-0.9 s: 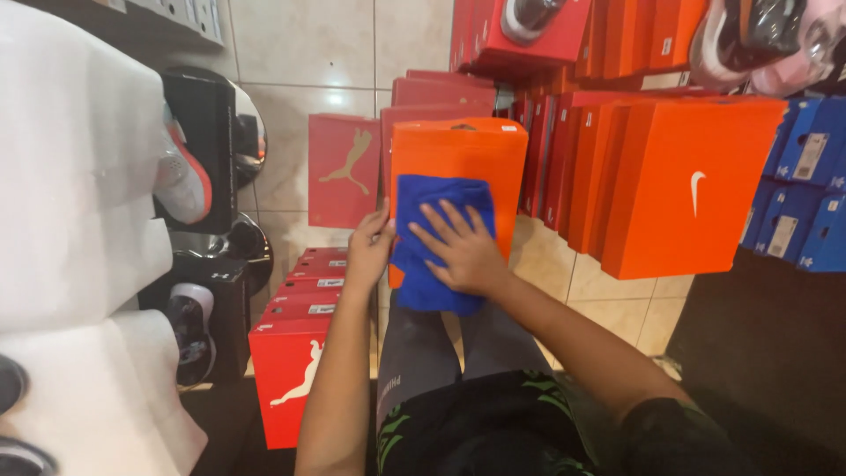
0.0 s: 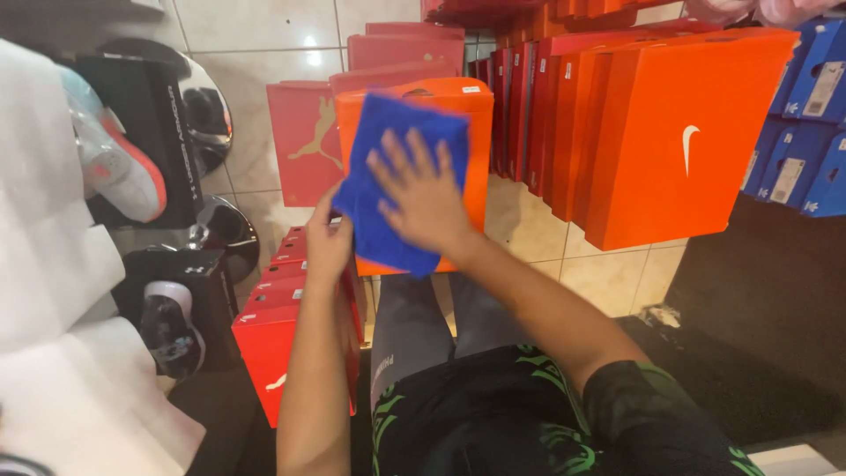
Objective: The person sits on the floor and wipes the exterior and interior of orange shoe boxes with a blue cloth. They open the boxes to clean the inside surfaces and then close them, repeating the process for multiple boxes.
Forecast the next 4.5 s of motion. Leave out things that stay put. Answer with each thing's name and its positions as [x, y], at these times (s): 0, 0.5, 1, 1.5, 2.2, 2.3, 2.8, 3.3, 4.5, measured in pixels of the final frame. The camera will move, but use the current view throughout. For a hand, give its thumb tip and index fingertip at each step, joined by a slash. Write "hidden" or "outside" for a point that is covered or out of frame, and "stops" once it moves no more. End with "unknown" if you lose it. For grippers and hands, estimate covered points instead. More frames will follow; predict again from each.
blue cloth: [400, 182] [438, 162] [443, 211] [446, 251] [446, 224] [428, 214] [370, 175] [348, 203] [367, 234]
left hand: [351, 206]/[348, 186] [358, 204]/[342, 175] [367, 199]/[339, 171] [366, 200]/[335, 174] [361, 202]/[331, 174] [360, 202]/[332, 173] [412, 206]/[383, 165] [370, 203]/[329, 170] [387, 219]/[367, 234]
right hand: [383, 201]/[372, 154] [452, 153]/[499, 116] [460, 183]/[479, 149] [455, 232]/[473, 193] [428, 234]/[445, 188] [401, 227]/[402, 180] [397, 153]/[395, 108] [384, 154]/[384, 105] [376, 147]/[348, 108]

